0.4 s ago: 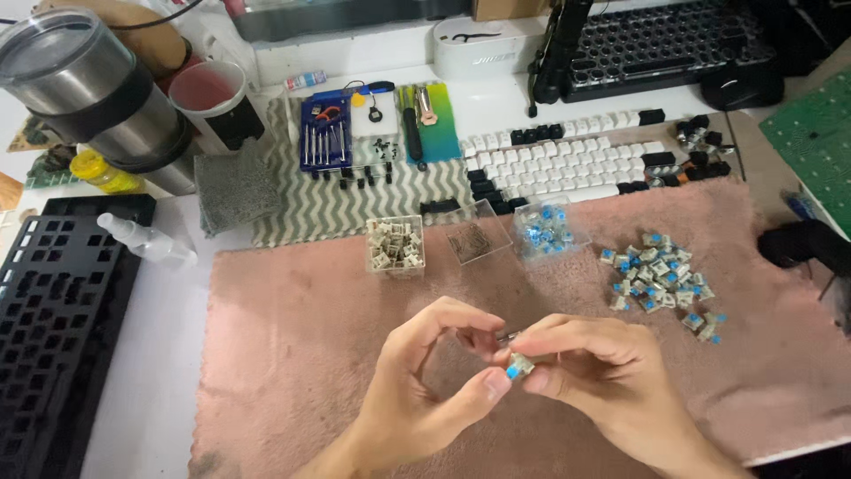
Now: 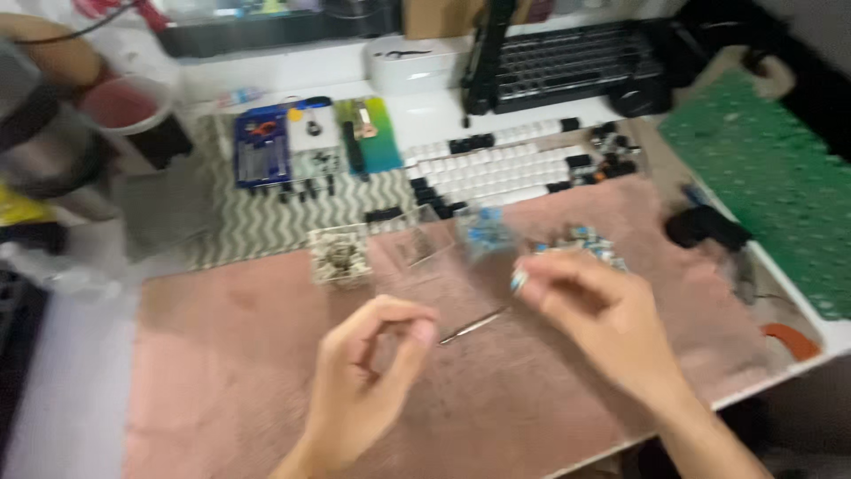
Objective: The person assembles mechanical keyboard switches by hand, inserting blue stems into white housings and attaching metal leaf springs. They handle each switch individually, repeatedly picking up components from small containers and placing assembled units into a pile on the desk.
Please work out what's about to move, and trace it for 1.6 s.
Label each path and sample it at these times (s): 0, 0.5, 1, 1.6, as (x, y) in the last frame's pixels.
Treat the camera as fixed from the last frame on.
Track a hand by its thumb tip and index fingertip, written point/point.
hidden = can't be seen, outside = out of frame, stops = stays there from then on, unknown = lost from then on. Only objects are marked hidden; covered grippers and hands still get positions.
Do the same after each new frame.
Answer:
small blue switch stem piece: hidden hidden (483, 219) (446, 305)
left hand: (426, 324)/(435, 324) (409, 308)/(419, 312) (420, 318)/(428, 315) (442, 316)/(464, 289)
right hand: (526, 291)/(518, 278) (549, 229)/(541, 215) (485, 225)/(491, 216) (454, 306)/(438, 308)

